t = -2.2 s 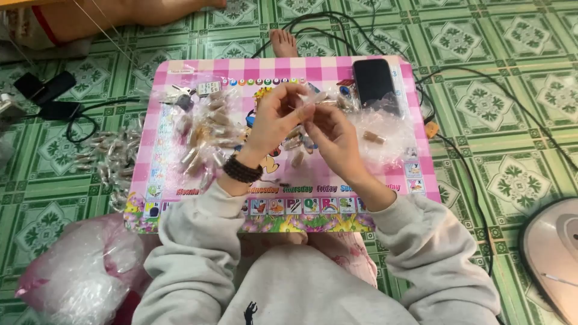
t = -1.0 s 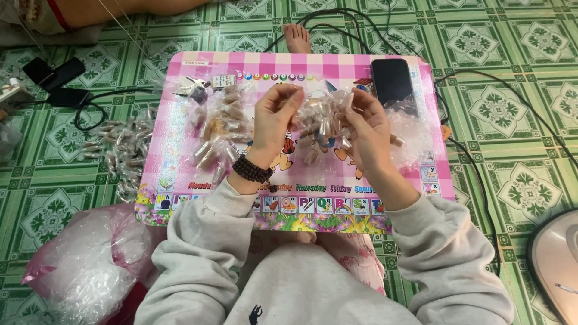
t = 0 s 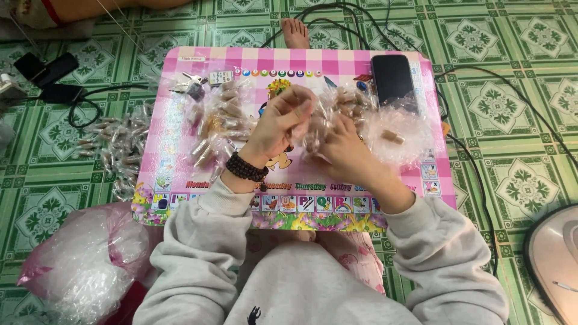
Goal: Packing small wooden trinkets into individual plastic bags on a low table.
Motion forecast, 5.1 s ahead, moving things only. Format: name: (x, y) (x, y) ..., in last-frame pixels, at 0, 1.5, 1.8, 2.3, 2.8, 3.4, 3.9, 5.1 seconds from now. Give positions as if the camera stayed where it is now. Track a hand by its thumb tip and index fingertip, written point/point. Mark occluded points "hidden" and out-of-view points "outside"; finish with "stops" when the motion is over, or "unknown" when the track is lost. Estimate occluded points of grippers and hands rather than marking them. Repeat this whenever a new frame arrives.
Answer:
small clear plastic bag: hidden hidden (221, 96) (321, 116) (323, 113) (330, 113) (336, 111) (327, 132)
left hand: (308, 101)/(314, 99) (294, 125)/(302, 108) (237, 113)/(232, 104) (318, 118)/(316, 122) (319, 117)/(322, 117) (312, 116)/(317, 109) (304, 105)/(296, 84) (303, 146)/(331, 105)
right hand: (317, 160)/(314, 150) (314, 163)/(305, 156) (316, 148)/(310, 150) (315, 129)/(319, 126) (319, 124)/(329, 123) (346, 113)/(351, 110) (349, 117)/(361, 107) (329, 137)/(328, 128)

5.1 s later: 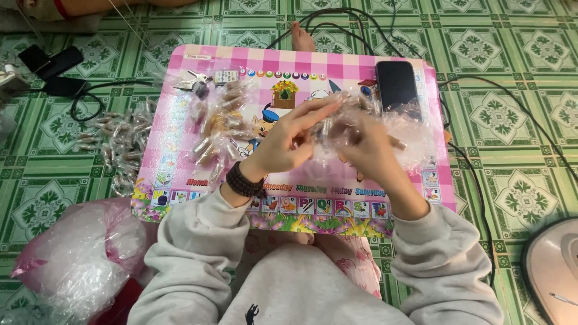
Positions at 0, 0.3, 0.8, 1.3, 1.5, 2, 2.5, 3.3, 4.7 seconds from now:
small clear plastic bag: (332, 131) (327, 163) hidden hidden hidden hidden hidden hidden hidden
small clear plastic bag: hidden hidden (233, 103) (325, 106) (330, 108) (335, 107) (333, 106) (335, 108) (338, 113)
left hand: (307, 145)/(337, 104) (312, 168)/(319, 122) (254, 130)/(257, 120) (320, 112)/(316, 101) (332, 113)/(326, 107) (336, 113)/(322, 107) (335, 112)/(322, 109) (325, 105)/(318, 105) (322, 113)/(322, 79)
right hand: (334, 136)/(333, 127) (333, 142)/(334, 131) (321, 170)/(323, 158) (322, 122)/(328, 108) (328, 119)/(329, 109) (335, 119)/(336, 108) (330, 122)/(339, 105) (349, 112)/(360, 100) (356, 113)/(363, 78)

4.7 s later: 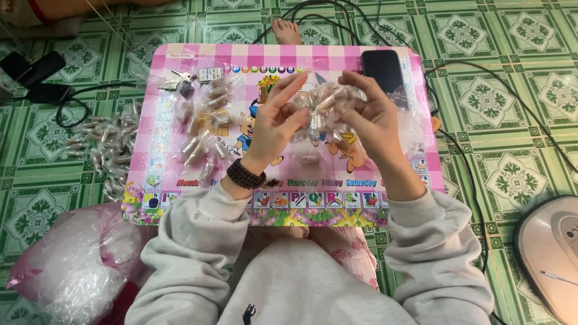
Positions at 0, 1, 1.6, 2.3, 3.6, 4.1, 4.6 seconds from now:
small clear plastic bag: (322, 108) (307, 162) hidden hidden hidden hidden hidden
small clear plastic bag: hidden hidden (210, 161) (303, 115) (310, 111) (315, 106) (317, 111)
left hand: (307, 109)/(304, 75) (315, 173)/(300, 146) (222, 176)/(205, 157) (300, 127)/(299, 116) (306, 107)/(311, 105) (318, 115)/(315, 114) (316, 121)/(314, 118)
right hand: (341, 108)/(345, 72) (313, 154)/(314, 150) (316, 147)/(310, 138) (299, 138)/(302, 109) (311, 120)/(313, 109) (319, 119)/(314, 101) (320, 124)/(327, 115)

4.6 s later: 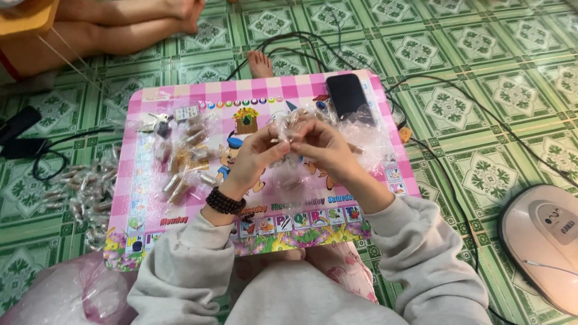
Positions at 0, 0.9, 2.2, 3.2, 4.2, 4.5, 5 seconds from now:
small clear plastic bag: (289, 137) (286, 133) (287, 173) hidden hidden hidden hidden
small clear plastic bag: hidden hidden hidden (255, 148) (304, 137) (293, 136) (285, 137)
left hand: (289, 147)/(287, 144) (277, 138)/(278, 130) (276, 173)/(272, 165) (258, 148)/(260, 144) (287, 132)/(290, 134) (270, 126)/(272, 128) (262, 128)/(274, 123)
right hand: (293, 149)/(298, 140) (303, 143)/(293, 118) (301, 179)/(291, 146) (293, 168)/(297, 167) (306, 138)/(315, 142) (310, 140)/(315, 140) (309, 142)/(316, 122)

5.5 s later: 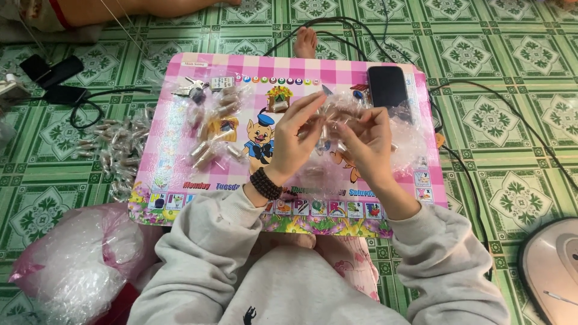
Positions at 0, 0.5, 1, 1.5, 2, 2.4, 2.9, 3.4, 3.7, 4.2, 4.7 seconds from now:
small clear plastic bag: (334, 122) (322, 161) hidden hidden hidden hidden hidden hidden hidden hidden hidden
small clear plastic bag: hidden hidden hidden hidden hidden (227, 97) (253, 95) (326, 126) (327, 127) (328, 123) (336, 121)
left hand: (325, 118)/(327, 95) (311, 173)/(300, 163) (298, 119)/(298, 126) (311, 172)/(309, 161) (242, 121)/(227, 112) (236, 106)/(230, 99) (260, 90)/(258, 95) (320, 125)/(326, 125) (308, 121)/(311, 97) (310, 121)/(324, 102) (303, 122)/(320, 124)
right hand: (341, 127)/(360, 121) (335, 160)/(328, 149) (323, 169)/(320, 148) (321, 178)/(317, 153) (320, 147)/(322, 145) (321, 146)/(322, 149) (322, 147)/(325, 150) (334, 131)/(351, 136) (343, 128)/(341, 136) (343, 126)/(356, 120) (358, 119)/(362, 118)

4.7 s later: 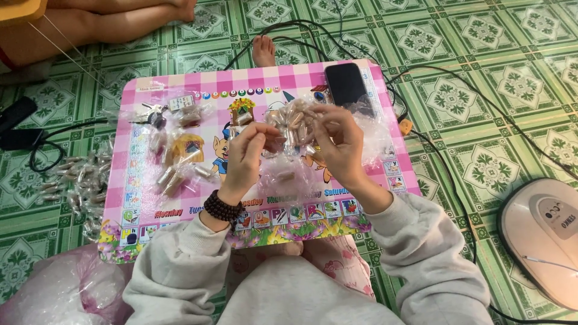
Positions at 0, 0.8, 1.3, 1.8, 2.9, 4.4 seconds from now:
small clear plastic bag: (294, 128) (299, 143) hidden hidden hidden hidden
left hand: (263, 133)/(280, 132) (297, 174)/(295, 168) (248, 119)/(249, 105) (288, 163)/(278, 147) (280, 174)/(279, 158) (279, 162)/(271, 121)
right hand: (315, 123)/(318, 122) (307, 130)/(312, 106) (291, 155)/(282, 139) (290, 174)/(284, 157) (307, 192)/(297, 185) (289, 165)/(282, 156)

